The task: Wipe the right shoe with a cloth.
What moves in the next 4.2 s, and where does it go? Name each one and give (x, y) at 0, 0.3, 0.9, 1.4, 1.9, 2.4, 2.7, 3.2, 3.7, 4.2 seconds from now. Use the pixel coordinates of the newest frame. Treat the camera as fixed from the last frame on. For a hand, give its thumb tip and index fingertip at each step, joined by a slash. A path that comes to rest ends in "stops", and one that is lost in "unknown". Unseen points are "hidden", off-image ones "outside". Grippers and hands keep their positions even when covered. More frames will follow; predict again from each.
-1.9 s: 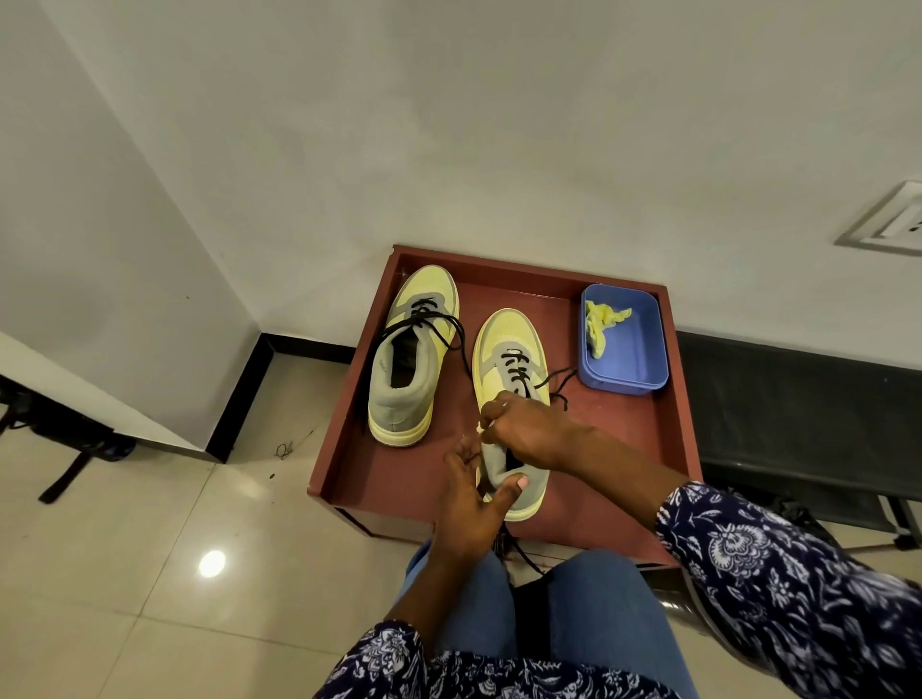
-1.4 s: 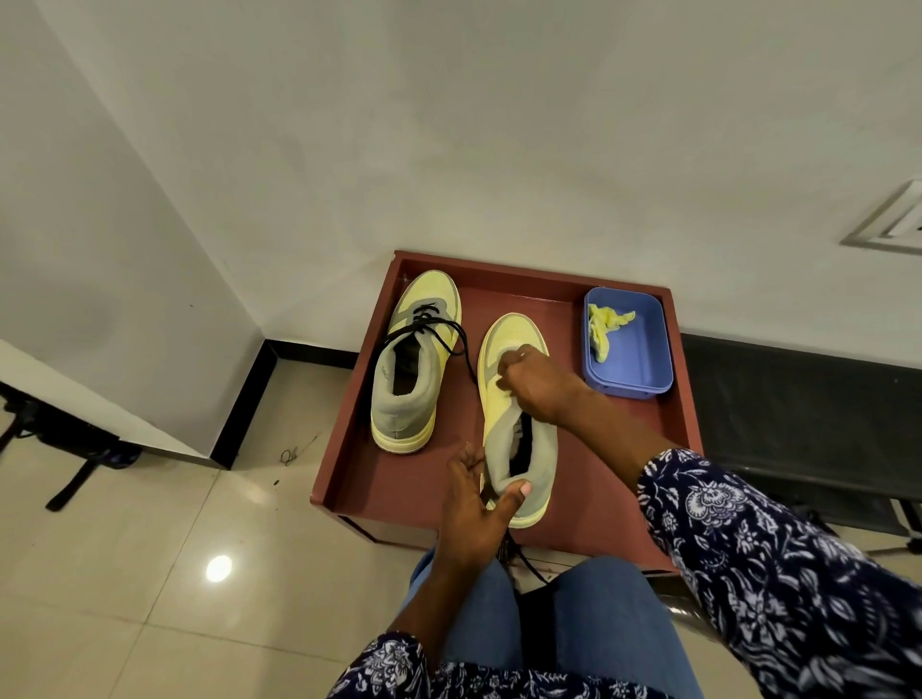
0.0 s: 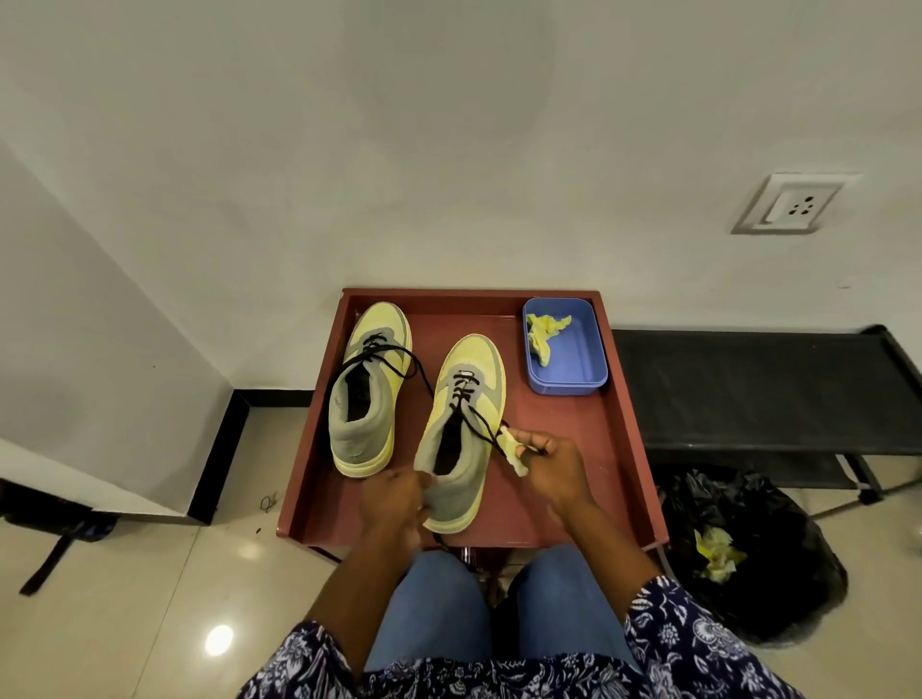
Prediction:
yellow and grey sneaker: (461, 429) (456, 437) (446, 470) (496, 470) stops
crumpled yellow cloth: (511, 450) (533, 456) (552, 465) (586, 453) (531, 472) (553, 466) (596, 439) (537, 458) (534, 458) (533, 466)
left hand: (430, 483)/(422, 475) (390, 474)/(395, 476) (357, 464)/(371, 466) (417, 438)/(417, 429) (458, 473)/(441, 426) (458, 479)/(440, 424) (458, 479)/(439, 422) stops
right hand: (524, 456)/(510, 433) (538, 460)/(529, 437) (556, 464)/(550, 444) (595, 457)/(588, 435) (536, 476)/(530, 459) (572, 464)/(563, 463) (603, 454)/(597, 435) (549, 475)/(535, 453) (545, 476)/(534, 460) (549, 497)/(532, 482)

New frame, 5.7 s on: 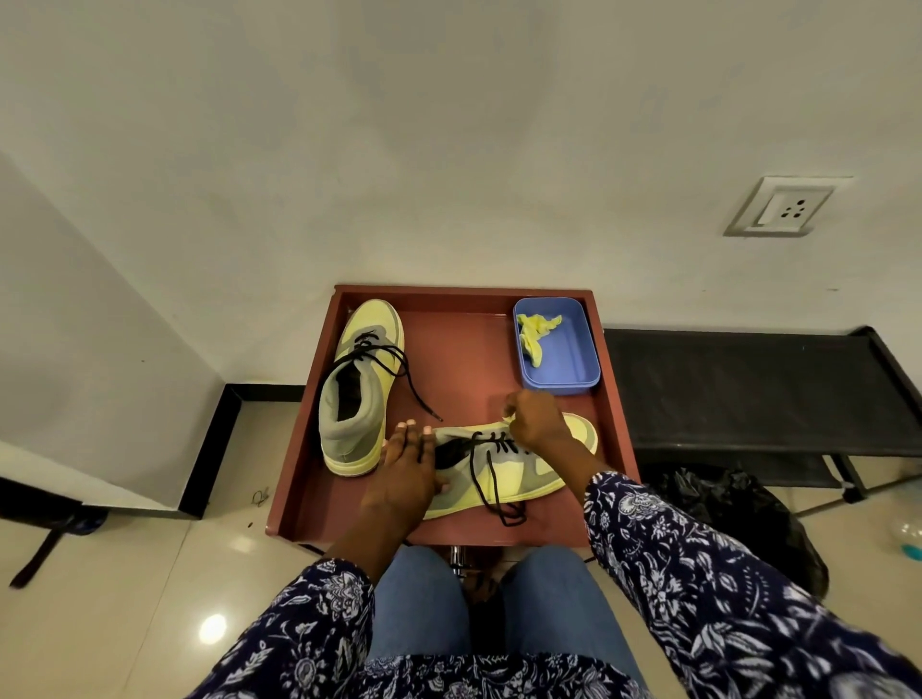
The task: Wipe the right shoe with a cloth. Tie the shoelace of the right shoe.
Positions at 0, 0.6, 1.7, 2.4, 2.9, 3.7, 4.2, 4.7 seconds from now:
crumpled yellow cloth: (510, 418) (569, 421) (513, 482) (528, 445) (549, 454) (691, 469) (706, 542) (706, 542)
left hand: (444, 476)/(425, 421) (443, 477)/(423, 421) (444, 477)/(426, 425) (532, 479)/(541, 461) (562, 495)/(576, 487) (745, 516)/(762, 518) (783, 532)/(792, 507) (649, 481)/(655, 465)
right hand: (524, 421)/(508, 413) (580, 420)/(577, 408) (527, 489)/(528, 478) (550, 476)/(542, 467) (589, 489)/(572, 488) (762, 514)/(752, 500) (887, 578)/(909, 550) (733, 505)/(728, 481)

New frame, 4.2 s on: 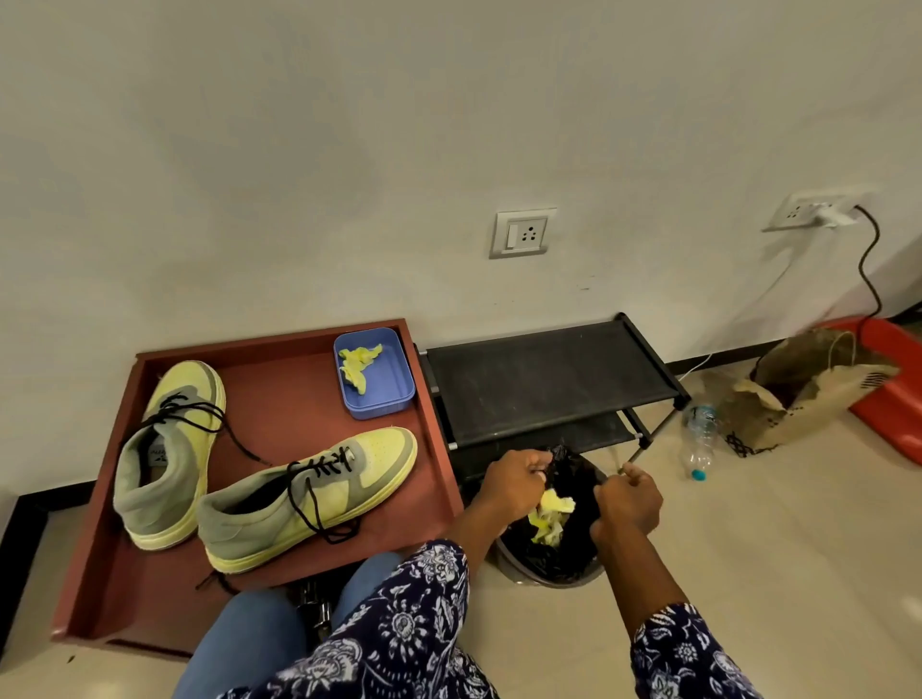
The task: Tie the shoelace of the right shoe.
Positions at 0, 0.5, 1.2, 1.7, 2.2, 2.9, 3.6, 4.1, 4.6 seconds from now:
yellow and grey sneaker: (307, 499) (307, 499) (324, 488) (317, 493) (312, 491) (277, 509) (308, 477) (304, 477) (303, 470)
black shoelace: (308, 471) (308, 471) (310, 472) (309, 470) (318, 469) (280, 447) (302, 443) (307, 449) (295, 436)
left hand: (536, 476)/(545, 455) (438, 465)/(445, 450) (249, 475)/(249, 472) (245, 502)/(239, 494) (231, 506)/(212, 509) (216, 521)/(217, 534) (294, 514)/(281, 519) (274, 508)/(265, 513) (271, 489)/(265, 502)
right hand: (609, 488)/(623, 464) (507, 466)/(504, 449) (303, 500)/(312, 492) (277, 510)/(287, 505) (277, 501)/(323, 489) (274, 468)/(289, 461) (304, 479)/(315, 460) (334, 473)/(336, 478) (320, 444)/(331, 458)

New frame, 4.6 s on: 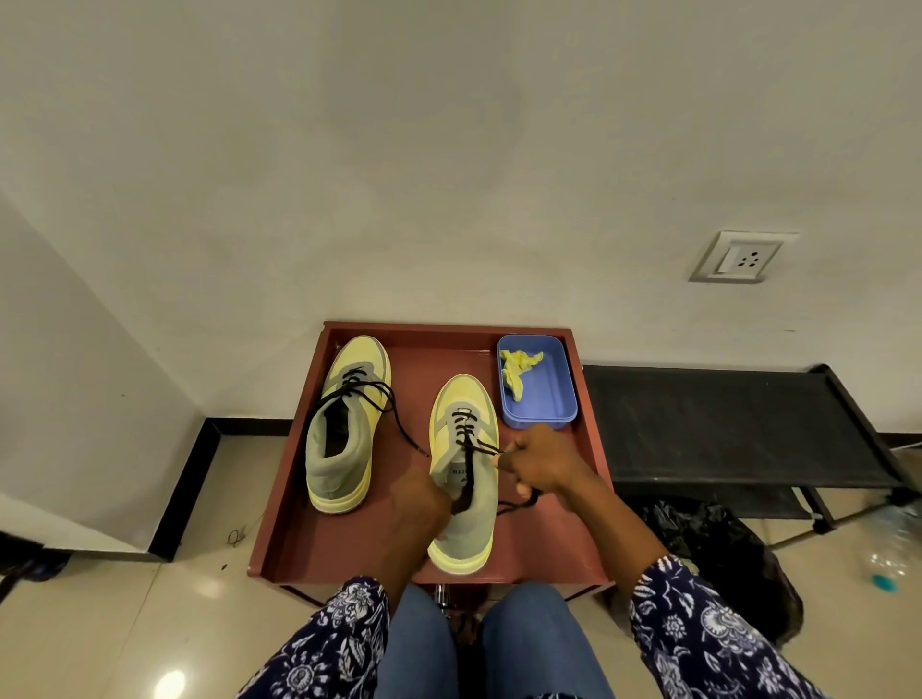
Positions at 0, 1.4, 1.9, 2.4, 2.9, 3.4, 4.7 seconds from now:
black shoelace: (471, 441) (465, 444) (465, 444) (483, 467) (467, 422) (474, 351) (495, 312)
left hand: (440, 488)/(435, 501) (464, 457)/(438, 471) (457, 469)/(454, 479) (464, 431)/(460, 438) (460, 349)/(464, 363) (460, 195)/(459, 207) outside
right hand: (501, 458)/(508, 475) (477, 459)/(486, 473) (483, 464)/(485, 473) (486, 419)/(481, 428) (486, 344)/(482, 346) (494, 202)/(487, 197) outside

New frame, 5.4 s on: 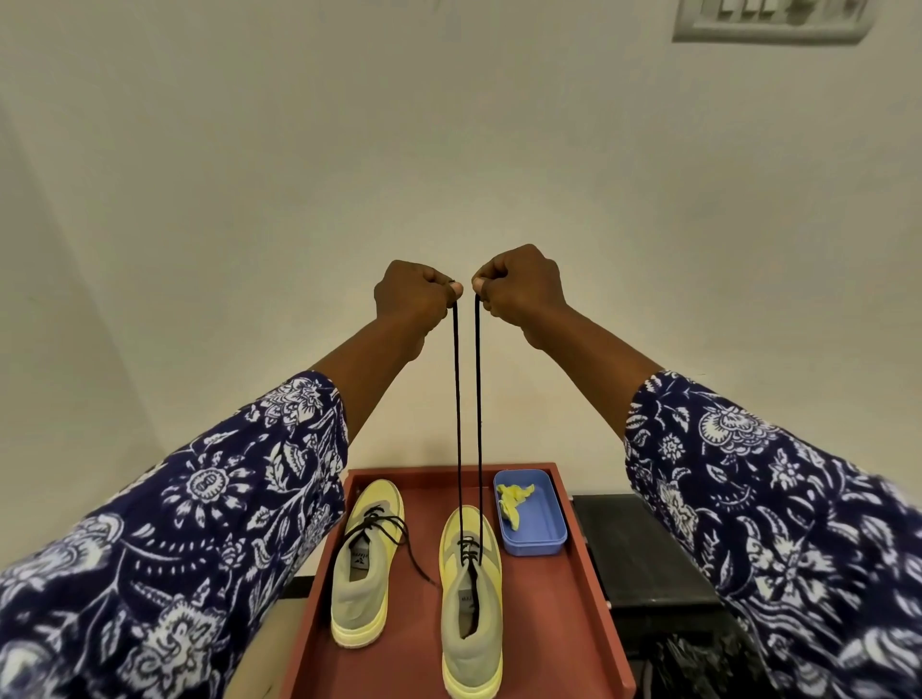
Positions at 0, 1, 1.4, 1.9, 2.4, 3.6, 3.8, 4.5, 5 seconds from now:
black shoelace: (470, 432) (471, 435) (471, 436) (472, 434) (473, 434) (474, 442) (476, 457) (471, 552) (470, 555)
left hand: (458, 287)/(455, 293) (464, 285)/(461, 291) (458, 283)/(454, 288) (456, 282)/(452, 286) (445, 276)/(439, 279) (465, 281)/(463, 285) (458, 293)/(457, 296) (417, 402)/(417, 408) (409, 554)/(402, 563)
right hand: (484, 281)/(478, 287) (480, 283)/(474, 288) (487, 282)/(478, 287) (491, 282)/(481, 284) (497, 290)/(482, 288) (485, 290)/(477, 291) (495, 307)/(483, 306) (539, 419)/(539, 422) (560, 523)/(552, 527)

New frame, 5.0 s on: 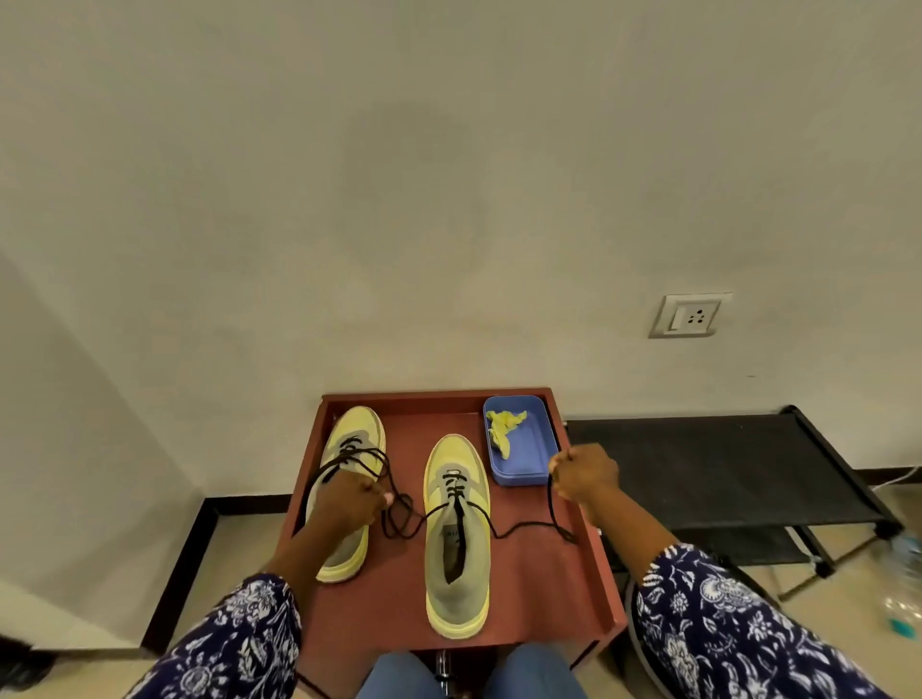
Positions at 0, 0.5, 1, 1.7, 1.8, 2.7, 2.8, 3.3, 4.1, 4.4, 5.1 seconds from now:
black shoelace: (457, 497) (455, 500) (455, 497) (454, 491) stops
left hand: (388, 496)/(379, 509) (375, 554)/(377, 557) (398, 498)/(405, 534) (443, 486)/(442, 487) (446, 483)/(448, 483) (457, 486)/(462, 492) (451, 485)/(456, 489) (453, 486)/(452, 486) (448, 491)/(460, 482) (445, 486)/(457, 473) (452, 491)/(449, 485)
right hand: (557, 461)/(549, 466) (545, 533)/(537, 538) (503, 506)/(491, 532) (474, 501)/(476, 503) (476, 488)/(485, 493) (475, 485)/(455, 476) (477, 484)/(466, 481) (465, 500)/(460, 499) (473, 487)/(461, 480) stops

